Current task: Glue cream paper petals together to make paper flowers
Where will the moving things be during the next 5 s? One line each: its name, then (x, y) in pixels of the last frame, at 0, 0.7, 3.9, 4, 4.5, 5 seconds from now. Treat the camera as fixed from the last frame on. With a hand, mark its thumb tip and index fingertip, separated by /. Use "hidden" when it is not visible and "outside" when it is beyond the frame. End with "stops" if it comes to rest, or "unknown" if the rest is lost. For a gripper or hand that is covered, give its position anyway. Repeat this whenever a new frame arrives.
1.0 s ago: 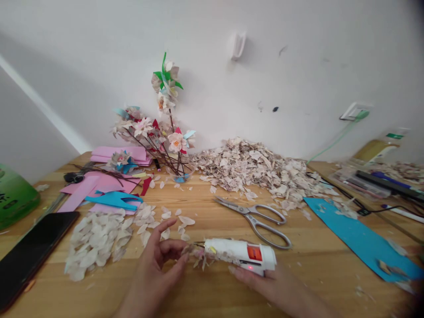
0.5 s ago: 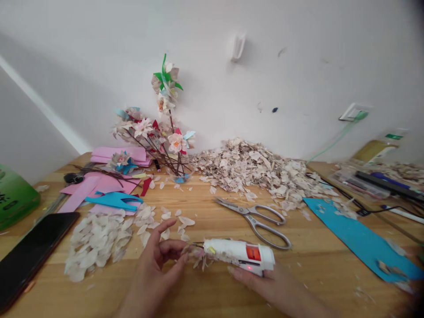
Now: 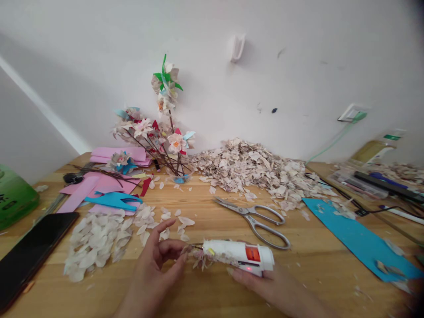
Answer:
white hot glue gun: (238, 254) (238, 226) stops
cream paper flower with pink center: (203, 260) (203, 260) (221, 299) (221, 298) (221, 282) (223, 268)
left hand: (188, 248)/(173, 221) (186, 243)/(174, 220) (195, 304)/(203, 261) (198, 299)/(203, 258) (196, 280)/(201, 246) (192, 291)/(203, 242)
right hand: (229, 269)/(215, 253) (232, 232)/(235, 228) (232, 282)/(229, 287) (232, 282)/(232, 282) (223, 279)/(235, 257) (219, 271)/(238, 248)

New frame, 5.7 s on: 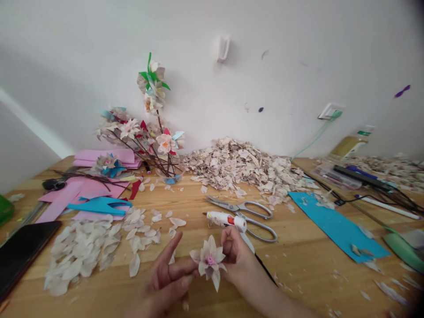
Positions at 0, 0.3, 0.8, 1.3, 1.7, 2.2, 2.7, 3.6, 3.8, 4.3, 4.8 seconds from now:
cream paper flower with pink center: (210, 261) (212, 264) (205, 262) (207, 258) (194, 260) (191, 275) stops
cream paper petal: (172, 259) (172, 259) (172, 259) (172, 259) (172, 259) (172, 259) (170, 259) (190, 255) (187, 252) (178, 246) (178, 246)
left hand: (190, 275)/(177, 231) (194, 271)/(181, 233) (200, 267)/(176, 239) (186, 264)/(171, 230) (97, 201)/(79, 199) (128, 214)/(113, 203) (161, 265)/(180, 256) (186, 258)/(172, 235) (179, 254)/(167, 234) (126, 230)/(123, 210) (117, 264)/(126, 227)
right hand: (203, 265)/(224, 246) (203, 270)/(222, 249) (199, 282)/(215, 251) (205, 262)/(222, 246) (206, 266)/(204, 253) (212, 278)/(201, 243) (235, 274)/(217, 232) (195, 258)/(196, 230) (194, 250)/(193, 227) (179, 236)/(170, 218) (145, 235)/(136, 220)

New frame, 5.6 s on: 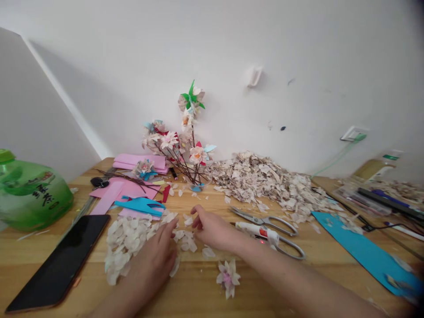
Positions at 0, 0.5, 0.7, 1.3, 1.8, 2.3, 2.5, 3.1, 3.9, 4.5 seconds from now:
white hot glue gun: (260, 233) (260, 233) (260, 233) (260, 233) (260, 233) (260, 233) (267, 253) (261, 254) stops
cream paper petal: (189, 221) (186, 231) (184, 236) (198, 239) (207, 236) (211, 249) stops
left hand: (169, 249)/(177, 221) (174, 229)/(162, 206) (177, 231)/(162, 210) (198, 233)/(186, 216) (205, 234)/(193, 216) (208, 246)/(196, 224) (206, 247)/(197, 227) (206, 247)/(199, 228) stops
right hand: (198, 235)/(190, 217) (202, 233)/(199, 216) (190, 237)/(196, 218) (201, 242)/(209, 218) (299, 245)/(290, 226) (254, 242)/(253, 236) (259, 269)/(247, 256) (255, 273)/(238, 254) (254, 276)/(236, 251) (256, 278)/(237, 259)

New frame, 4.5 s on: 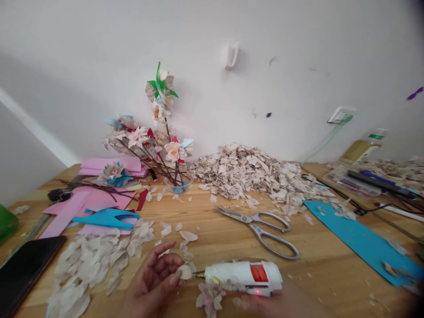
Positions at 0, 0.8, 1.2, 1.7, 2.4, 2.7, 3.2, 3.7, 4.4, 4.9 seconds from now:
white hot glue gun: (242, 276) (243, 275) (243, 276) (243, 279) (246, 272) (245, 239) (243, 235) (243, 239) stops
cream paper flower with pink center: (209, 299) (209, 299) (209, 299) (209, 299) (209, 299) (209, 299) (209, 299) (208, 298) (216, 305) (215, 308)
cream paper petal: (185, 272) (185, 274) (186, 274) (186, 273) (188, 280) (185, 276) (183, 277) (182, 274) stops
left hand: (177, 269)/(174, 244) (180, 270)/(176, 246) (181, 270)/(176, 245) (180, 270)/(176, 244) (182, 275)/(179, 244) (181, 275)/(177, 241) (179, 276)/(173, 240) (178, 272)/(172, 242) (176, 270)/(171, 237) (175, 270)/(163, 240)
right hand: (235, 310)/(213, 282) (236, 307)/(216, 279) (235, 306)/(214, 276) (235, 314)/(216, 290) (237, 301)/(217, 271) (235, 248)/(232, 237) (248, 238)/(259, 206) (232, 304)/(211, 260) (222, 306)/(215, 253) (219, 311)/(227, 276)

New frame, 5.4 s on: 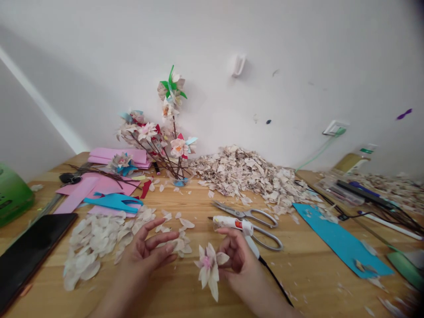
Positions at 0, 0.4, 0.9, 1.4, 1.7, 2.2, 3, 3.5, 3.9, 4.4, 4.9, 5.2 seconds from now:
cream paper flower with pink center: (209, 266) (216, 267) (215, 285) (211, 284) (211, 276) (213, 265) (191, 259) (195, 276) (190, 267) (188, 253) (185, 261) (185, 274)
cream paper petal: (180, 245) (187, 258) (198, 278) (196, 279) (194, 274) (196, 262) hidden hidden hidden hidden hidden hidden
left hand: (175, 242)/(163, 221) (186, 254)/(170, 224) (195, 273)/(183, 239) (195, 272)/(183, 238) (186, 276)/(181, 233) (178, 271)/(183, 235) (191, 264)/(188, 240) (197, 289)/(188, 240) (196, 277)/(177, 237) (188, 264)/(187, 236) (193, 267)/(181, 233) (197, 291)/(180, 231)
right hand: (208, 270)/(218, 234) (211, 268)/(221, 236) (206, 281)/(216, 246) (202, 286)/(216, 248) (203, 283)/(218, 246) (203, 276)/(218, 243) (185, 293)/(182, 272) outside/(181, 265) (186, 300)/(190, 250) (187, 276)/(199, 248) (186, 277)/(196, 248) (187, 289)/(196, 250)

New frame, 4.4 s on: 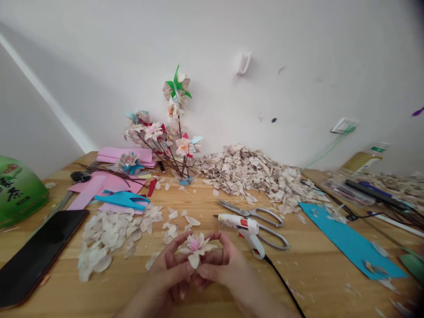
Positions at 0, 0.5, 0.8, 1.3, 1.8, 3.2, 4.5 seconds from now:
cream paper flower with pink center: (195, 248) (192, 257) (192, 269) (191, 283) (191, 284) (193, 265) (195, 279)
left hand: (196, 259)/(193, 233) (201, 262)/(187, 230) (205, 284)/(187, 228) (208, 300)/(188, 227) (207, 302)/(190, 234) (202, 278)/(177, 227) (200, 286)/(185, 230)
right hand: (196, 270)/(206, 244) (195, 271)/(202, 244) (195, 282)/(202, 246) (194, 293)/(204, 251) (195, 292)/(203, 255) (193, 283)/(205, 240) (194, 299)/(210, 248)

